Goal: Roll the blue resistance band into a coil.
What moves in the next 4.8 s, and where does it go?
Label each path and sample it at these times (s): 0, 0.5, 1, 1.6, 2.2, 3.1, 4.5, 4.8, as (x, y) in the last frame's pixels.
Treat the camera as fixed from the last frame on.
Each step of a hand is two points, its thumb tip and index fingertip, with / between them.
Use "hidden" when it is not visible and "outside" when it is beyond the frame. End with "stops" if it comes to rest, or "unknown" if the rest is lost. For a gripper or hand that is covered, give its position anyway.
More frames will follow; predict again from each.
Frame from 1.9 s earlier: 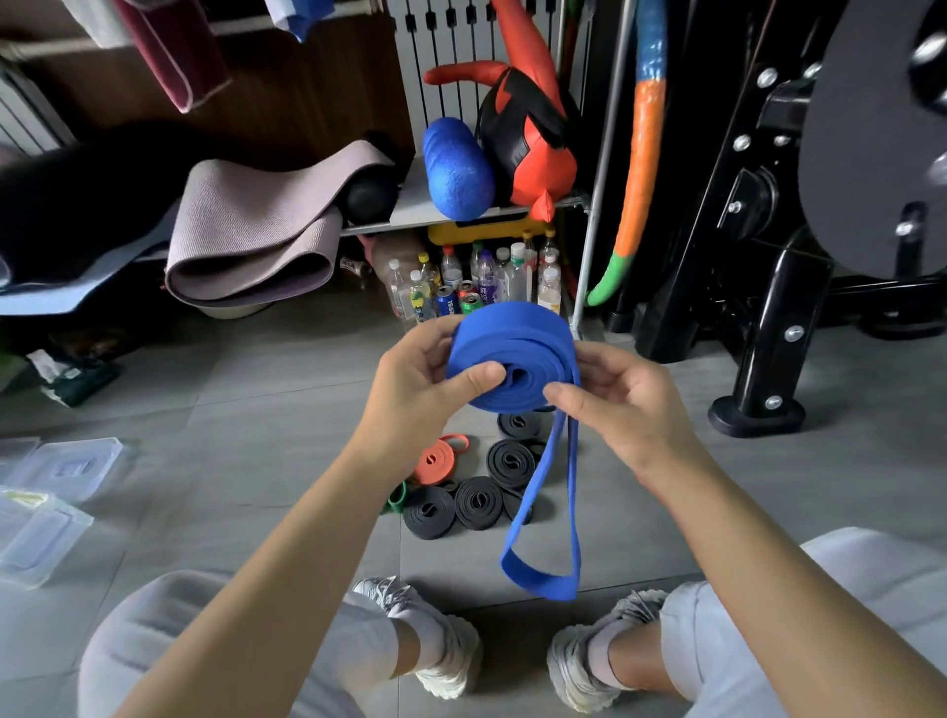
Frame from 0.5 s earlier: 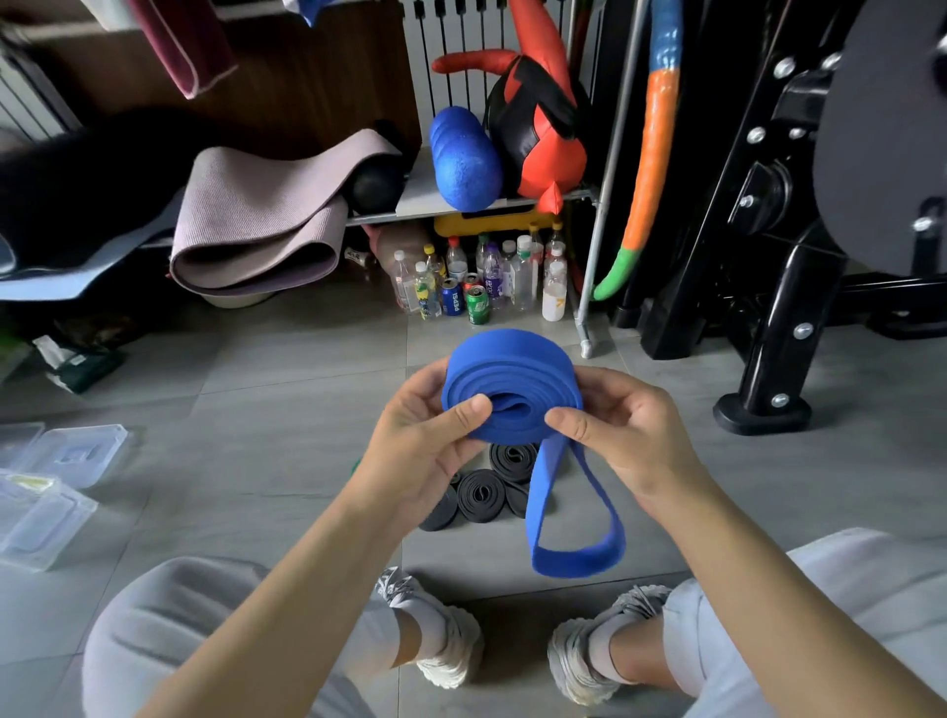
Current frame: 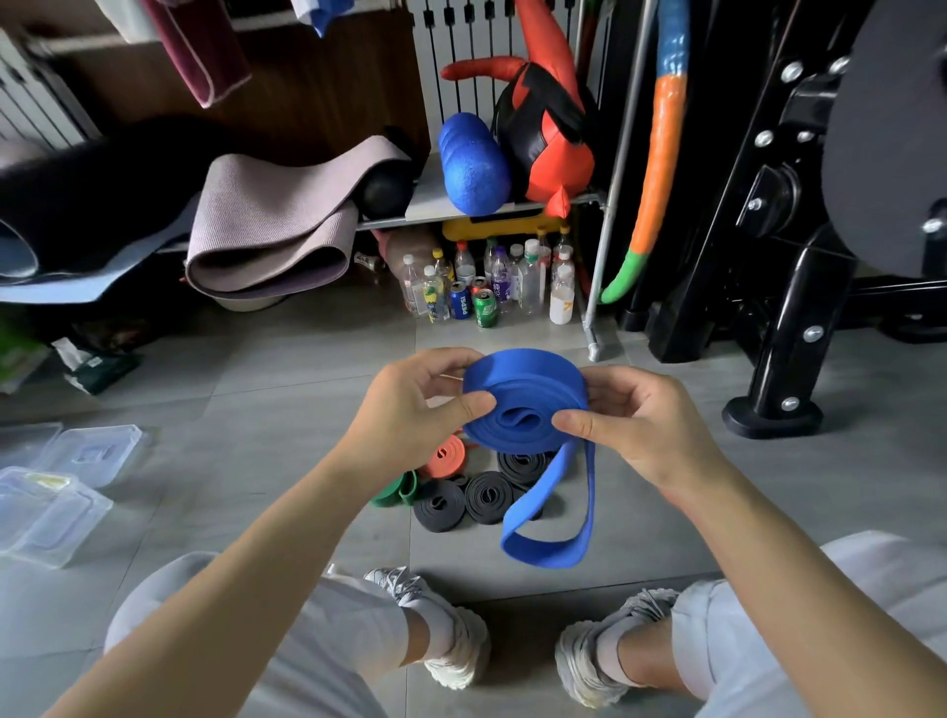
blue resistance band: (524, 403) (524, 422) (508, 392) (504, 389) (520, 385) (504, 385) (468, 323) (448, 389)
left hand: (486, 397)/(493, 366) (509, 422)/(525, 373) (489, 398)/(480, 366) (491, 395)/(494, 330) (502, 393)/(474, 328) (495, 391)/(461, 348) (461, 317)/(451, 271) (408, 381)/(403, 374)
right hand: (553, 425)/(558, 381) (559, 452)/(550, 398) (541, 429)/(544, 375) (545, 436)/(535, 377) (556, 402)/(560, 360) (538, 391)/(539, 344) (468, 314)/(484, 272) (446, 384)/(477, 376)

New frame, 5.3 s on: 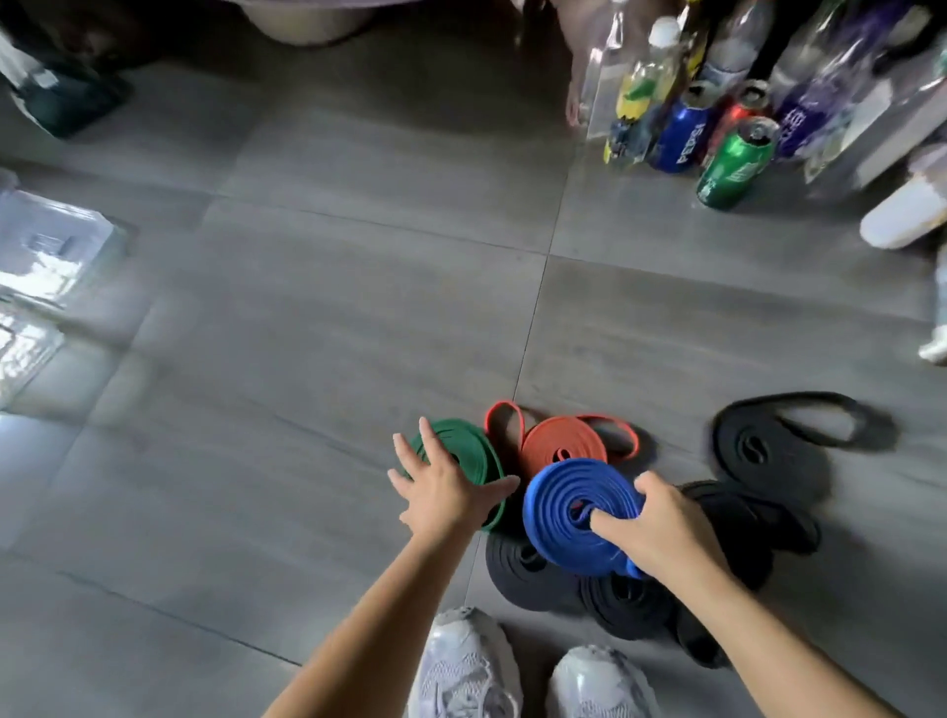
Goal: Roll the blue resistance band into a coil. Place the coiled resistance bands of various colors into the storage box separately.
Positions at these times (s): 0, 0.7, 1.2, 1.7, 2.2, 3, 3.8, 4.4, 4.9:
blue resistance band: (580, 514) (533, 467) (521, 472) (479, 498) hidden hidden hidden hidden outside
green resistance band: (459, 454) (451, 457) (454, 459) (344, 407) hidden hidden hidden hidden outside
left hand: (518, 476)/(419, 417) (494, 485)/(411, 436) (447, 441)/(425, 445) (366, 470)/(308, 442) unknown
right hand: (590, 512)/(635, 514) (537, 462)/(572, 452) (525, 467)/(560, 460) (482, 489)/(533, 469) unknown

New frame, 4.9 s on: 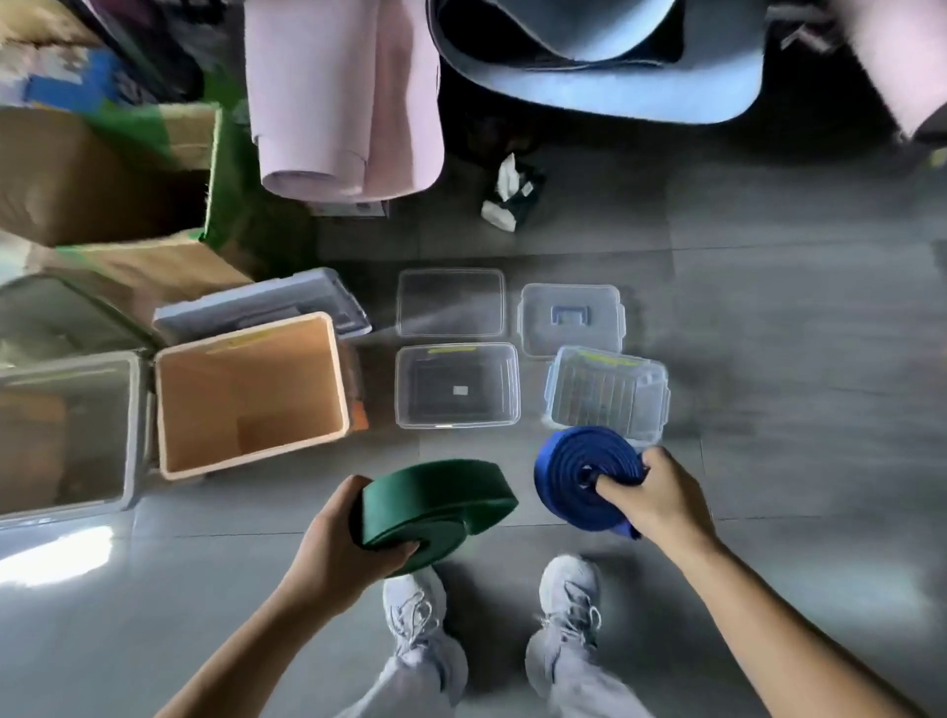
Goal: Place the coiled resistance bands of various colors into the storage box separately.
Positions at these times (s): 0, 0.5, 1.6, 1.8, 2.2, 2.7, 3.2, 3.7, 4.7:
blue resistance band: (587, 478) (595, 388) (601, 397) stops
green resistance band: (429, 515) (485, 460) (489, 414) (474, 393) (452, 381) (450, 391) stops
left hand: (415, 550)/(387, 507) (475, 476)/(470, 440) (491, 425)/(480, 388) (478, 394)/(474, 384) (445, 382)/(439, 387) (432, 395)/(424, 384) (454, 430)/(441, 415) outside outside
right hand: (593, 477)/(629, 477) (601, 391)/(627, 396) (517, 435)/(505, 392) (478, 401)/(489, 373) (460, 384)/(473, 366) (459, 386)/(484, 358) (561, 450)/(573, 415) outside outside

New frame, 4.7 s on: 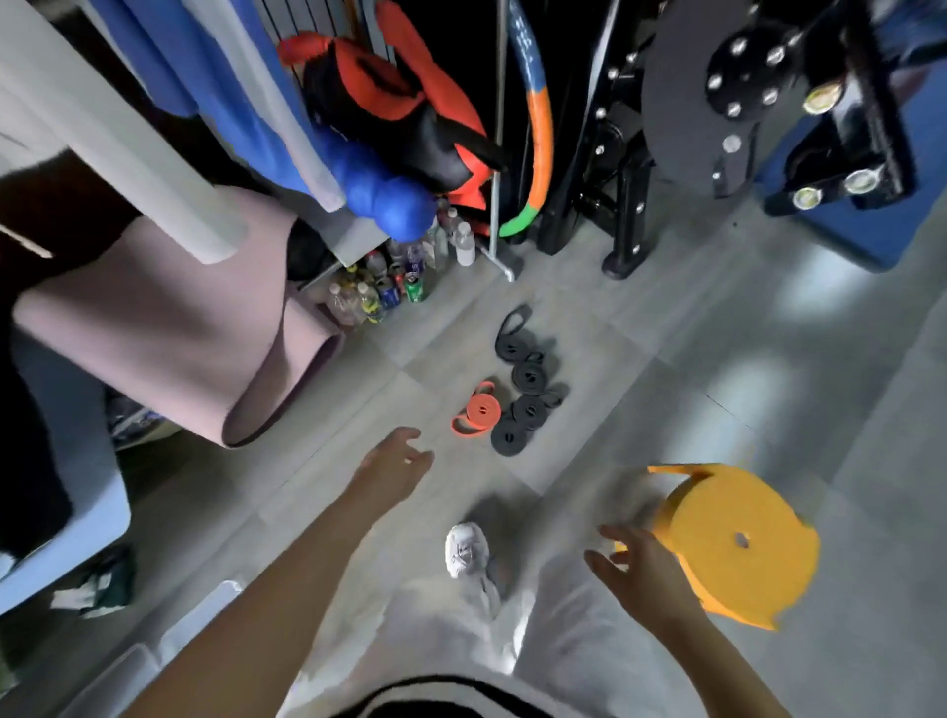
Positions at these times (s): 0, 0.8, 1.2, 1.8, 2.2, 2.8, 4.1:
red resistance band: (482, 410) (482, 410) (481, 414) (477, 404) (483, 404) (523, 622) hidden
left hand: (432, 450)/(420, 434) (484, 424)/(466, 431) (474, 427)/(480, 435) (462, 409)/(459, 413) (460, 403)/(448, 405) (474, 604)/(441, 603) outside
right hand: (584, 558)/(594, 534) (525, 381)/(534, 376) (475, 407)/(473, 389) (471, 404)/(474, 395) (484, 410)/(489, 402) (490, 591)/(385, 580) outside

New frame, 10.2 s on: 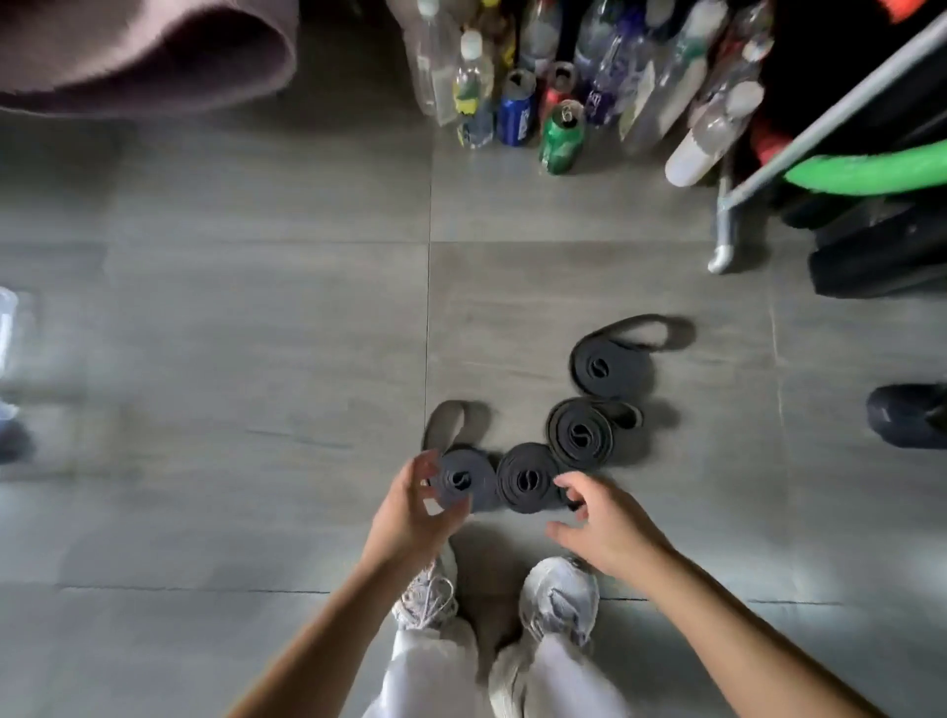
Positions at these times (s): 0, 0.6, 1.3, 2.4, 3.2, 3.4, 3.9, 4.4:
black resistance band: (463, 481) (459, 474) (527, 489) (546, 491) (588, 442) (590, 440) (607, 450) (618, 370)
black resistance band: (530, 477) (530, 477) (530, 477) (539, 521) (560, 421) (561, 421) (577, 430) (584, 360)
black resistance band: (580, 434) (580, 434) (580, 434) (580, 434) (573, 428) (572, 426) (567, 422) (576, 361)
left hand: (474, 498)/(442, 454) (442, 479)/(428, 470) (517, 488)/(527, 463) (538, 503)/(523, 472) (583, 427)/(548, 433) (591, 425)/(563, 441) (610, 444)/(566, 431) (620, 357)/(583, 372)
right hand: (542, 525)/(551, 476) (464, 468)/(480, 454) (515, 518)/(514, 466) (548, 536)/(585, 491) (574, 418)/(595, 390) (580, 416)/(620, 386) (600, 427)/(610, 432) (600, 354)/(608, 345)

